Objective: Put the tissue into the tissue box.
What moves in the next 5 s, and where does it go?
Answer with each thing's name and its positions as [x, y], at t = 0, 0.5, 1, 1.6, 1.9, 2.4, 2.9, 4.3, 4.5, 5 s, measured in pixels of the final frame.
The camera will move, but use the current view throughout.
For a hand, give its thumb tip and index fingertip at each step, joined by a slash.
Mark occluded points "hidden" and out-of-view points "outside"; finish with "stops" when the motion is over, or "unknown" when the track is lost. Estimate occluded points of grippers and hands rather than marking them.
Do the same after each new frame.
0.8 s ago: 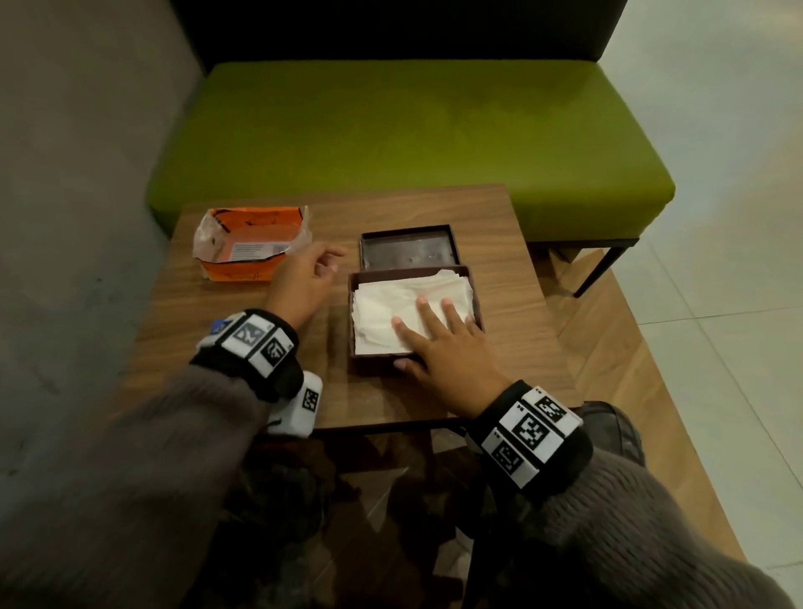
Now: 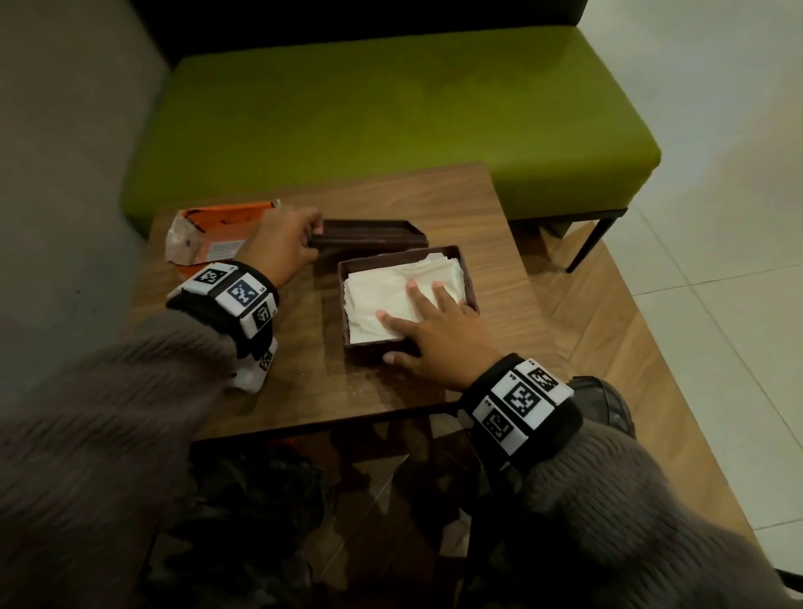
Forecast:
brown woven tissue box: [406, 305] [406, 305] [406, 305] [406, 305] [406, 305] [384, 272] [374, 315] [387, 311] [384, 312] [373, 314]
dark brown plastic base lid: [368, 234] [349, 216] [398, 284] [404, 288] [396, 285] [383, 294] hidden hidden hidden hidden
stack of white tissues: [401, 296] [405, 302] hidden hidden hidden hidden [367, 302] [389, 297] [386, 300] [373, 302]
left hand: [317, 249]/[319, 236] [259, 161]/[256, 160] [345, 247]/[333, 246] [369, 251]/[350, 223] [389, 266]/[370, 228] [296, 226]/[331, 231] [319, 359]/[318, 325] [371, 303]/[375, 292] [374, 299]/[373, 303] [347, 284]/[343, 281]
right hand: [385, 355]/[378, 308] [457, 225]/[459, 214] [451, 266]/[458, 264] [440, 269]/[462, 242] [397, 273]/[418, 234] [471, 209]/[437, 244] [410, 348]/[437, 293] [357, 327]/[407, 260] stops

